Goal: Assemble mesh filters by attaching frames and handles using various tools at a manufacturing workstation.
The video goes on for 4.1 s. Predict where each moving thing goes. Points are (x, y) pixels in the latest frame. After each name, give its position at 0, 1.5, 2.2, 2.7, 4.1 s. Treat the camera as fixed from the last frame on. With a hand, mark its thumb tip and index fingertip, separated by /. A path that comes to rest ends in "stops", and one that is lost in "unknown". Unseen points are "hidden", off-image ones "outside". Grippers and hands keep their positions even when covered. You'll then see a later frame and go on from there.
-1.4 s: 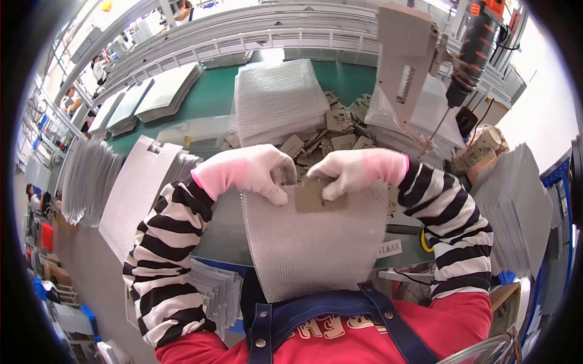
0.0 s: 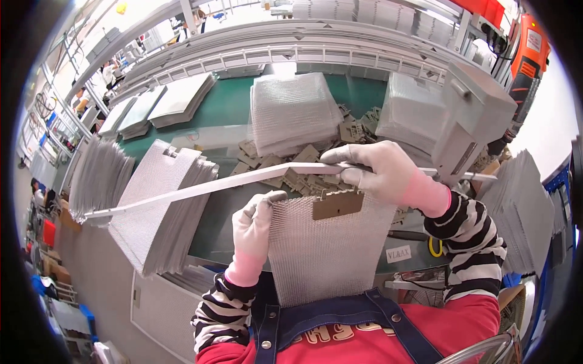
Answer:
beige plastic handle: (337, 205) (345, 210) (349, 208) hidden (331, 209)
aluminum frame strip: (296, 168) (277, 199) (312, 197) (371, 188) (324, 191)
left hand: (268, 201)/(283, 200) (290, 208)/(284, 183) (301, 212)/(296, 206) (360, 198)/(351, 191) (318, 214)/(294, 202)
right hand: (347, 177)/(329, 162) (367, 200)/(353, 184) (417, 197)/(412, 194) (398, 191)/(397, 186) (396, 208)/(387, 199)

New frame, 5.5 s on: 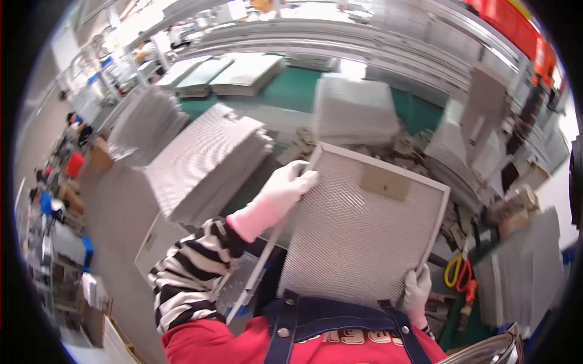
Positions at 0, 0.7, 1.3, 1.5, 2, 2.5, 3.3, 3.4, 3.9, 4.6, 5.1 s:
silver mesh filter panel: (361, 229) (367, 234) (370, 229) (369, 231) (359, 230) (395, 125) (401, 137) (386, 118) (351, 238) (334, 258) (319, 254)
beige plastic handle: (384, 183) (396, 183) (396, 181) (395, 181) (379, 179) (446, 48) (348, 167) (339, 178) (304, 215) (274, 252) (268, 253)
aluminum frame strip: (383, 164) (393, 164) (396, 166) (396, 165) (379, 164) (449, 26) (346, 72) (325, 52) (298, 195) (260, 254) (255, 258)
left hand: (316, 173)/(315, 175) (329, 187)/(326, 186) (313, 237)/(309, 234) (309, 246)/(306, 242) (297, 266)/(297, 262) (287, 195)/(280, 167) (303, 192)/(299, 183) (290, 159)/(299, 157) (304, 260)/(300, 251) (348, 221)/(348, 210) (333, 218)/(327, 205)
right hand: (409, 272)/(411, 265) (418, 266)/(419, 261) (417, 262)/(419, 255) (419, 261)/(421, 254) (406, 269)/(415, 259) (431, 232)/(434, 216) (444, 230)/(447, 221) (459, 203)/(471, 194) (416, 221)/(411, 215) (403, 230)/(390, 217) (385, 215)/(369, 209)

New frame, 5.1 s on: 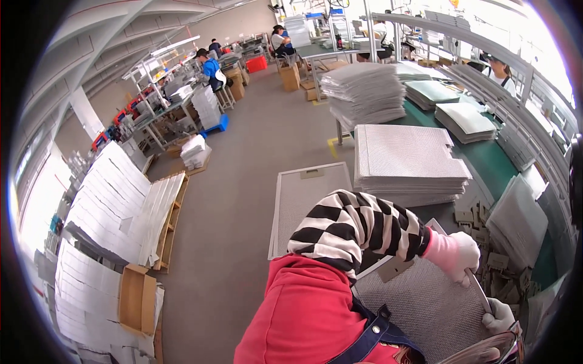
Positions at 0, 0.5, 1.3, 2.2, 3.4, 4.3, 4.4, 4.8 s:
silver mesh filter panel: (424, 302) (429, 303) (429, 302) (425, 305) (427, 319) (472, 324) (495, 321) (462, 325)
beige plastic handle: (394, 268) (399, 265) (400, 265) (389, 268) (392, 273) (415, 293) (447, 322) (418, 352)
aluminum frame strip: (383, 263) (390, 257) (390, 258) (379, 262) (476, 327) (519, 271) (437, 321) outside
left hand: (459, 286)/(461, 274) (462, 278)/(467, 268) (461, 275)/(465, 267) (464, 286)/(465, 276) (457, 331)/(466, 324) (505, 297)/(507, 278) (506, 290)/(512, 277) (489, 259)/(488, 264)
right hand: (485, 315)/(478, 302) (487, 316)/(483, 299) (484, 314)/(485, 308) (485, 316)/(484, 316) (477, 336)/(469, 339) outside unknown

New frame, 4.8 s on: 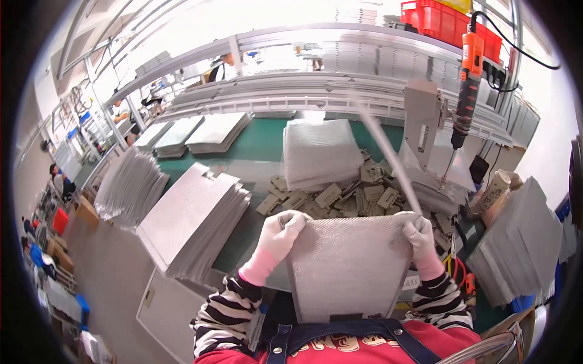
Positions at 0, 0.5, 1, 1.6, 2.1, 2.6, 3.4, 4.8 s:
silver mesh filter panel: (349, 268) (356, 264) (358, 264) (351, 260) (363, 272) (357, 270) (366, 284) (283, 227)
beige plastic handle: (346, 318) (354, 313) (358, 313) (350, 307) hidden hidden hidden (251, 217)
aluminum frame strip: (401, 282) (408, 269) (362, 213) (342, 214) (351, 225) (340, 228) (368, 245) (275, 206)
yellow-faced hammer: (419, 266) (419, 266) (419, 266) (419, 266) hidden hidden hidden (405, 266)
left hand: (302, 219)/(308, 221) (311, 219)/(315, 210) (277, 179)/(290, 198) (280, 190)/(293, 207) (337, 239)/(332, 216) (335, 234)/(317, 203) (359, 251)/(356, 238) (370, 243)/(354, 232)
right hand: (403, 223)/(396, 224) (408, 222)/(410, 202) (413, 231)/(402, 210) (377, 225)/(368, 216) (366, 239)/(362, 227) (355, 241)/(347, 232) (375, 264)/(369, 259) (390, 267)/(387, 257)

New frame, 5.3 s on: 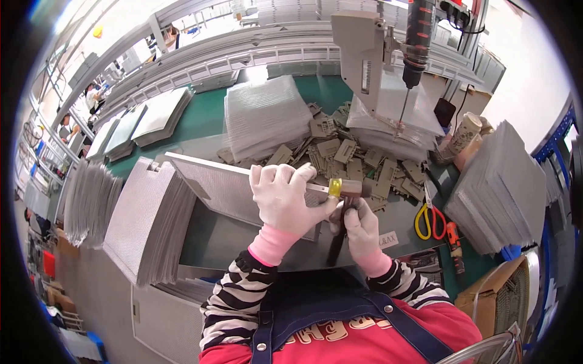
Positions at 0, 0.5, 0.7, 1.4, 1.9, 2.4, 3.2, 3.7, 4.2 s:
silver mesh filter panel: (239, 196) (255, 188) (252, 189) (238, 191) (249, 188) (271, 184) (271, 192) (271, 191) (262, 196)
beige plastic handle: (198, 188) (208, 180) (205, 184) (206, 186) (207, 187) (225, 185) (219, 184) (222, 181) (216, 187)
aluminum frame strip: (237, 169) (254, 162) (251, 165) (228, 159) (238, 150) (257, 147) (272, 163) (272, 165) (263, 168)
yellow-faced hammer: (344, 214) (364, 165) (408, 131) (364, 173) hidden hidden (372, 232) stops
orange and black electric screwdriver with screw feeder: (419, 32) (419, 32) (419, 32) hidden hidden hidden (383, 29) (398, 66) (426, 95)
left hand: (327, 193)/(311, 172) (344, 205)/(323, 173) (345, 207)/(323, 174) (353, 202)/(328, 183) (357, 188)/(334, 170) (378, 193)/(357, 178) (366, 189)/(356, 189) (367, 195)/(362, 190) (371, 199)/(359, 189)
right hand: (350, 203)/(342, 202) (374, 170)/(360, 160) (383, 160)/(370, 146) (375, 180)/(371, 177) (305, 153)/(308, 126) (160, 108)/(157, 75) outside (430, 37)/(363, 36) (464, 70)/(438, 49)

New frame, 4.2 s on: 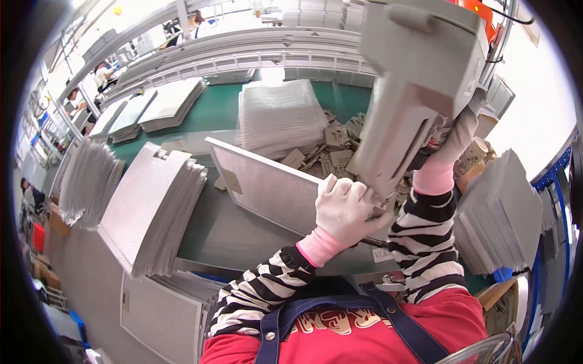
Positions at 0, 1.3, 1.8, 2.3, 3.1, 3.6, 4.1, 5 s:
silver mesh filter panel: (278, 196) (340, 255) (336, 256) (332, 266) (338, 273) (332, 253) (121, 246) (173, 309)
beige plastic handle: (232, 181) (358, 231) (360, 225) (364, 240) (372, 249) (343, 224) (67, 210) hidden
aluminum frame strip: (282, 167) (354, 221) (356, 213) (357, 232) (363, 244) (337, 210) (62, 191) (180, 294)
orange and black electric screwdriver with screw feeder: (446, 118) (404, 87) (414, 95) (407, 96) (437, 151) (461, 85) (461, 65) (461, 65)
notched silver mesh sheet: (141, 202) (141, 202) (141, 202) (141, 202) (141, 202) (141, 202) (141, 202) (146, 191)
left hand: (383, 210)/(374, 199) (340, 235)/(339, 205) (356, 224)/(346, 210) (358, 241)/(345, 227) (368, 247)/(372, 222) (303, 238)/(282, 212) (100, 282)/(105, 275) (139, 192)/(126, 181)
right hand: (485, 101)/(464, 78) (446, 61)/(410, 52) (440, 53)/(408, 54) (440, 54)/(396, 55) (464, 138)/(410, 114) (494, 90)/(448, 67) (458, 138)/(456, 128) (438, 125)/(441, 120)

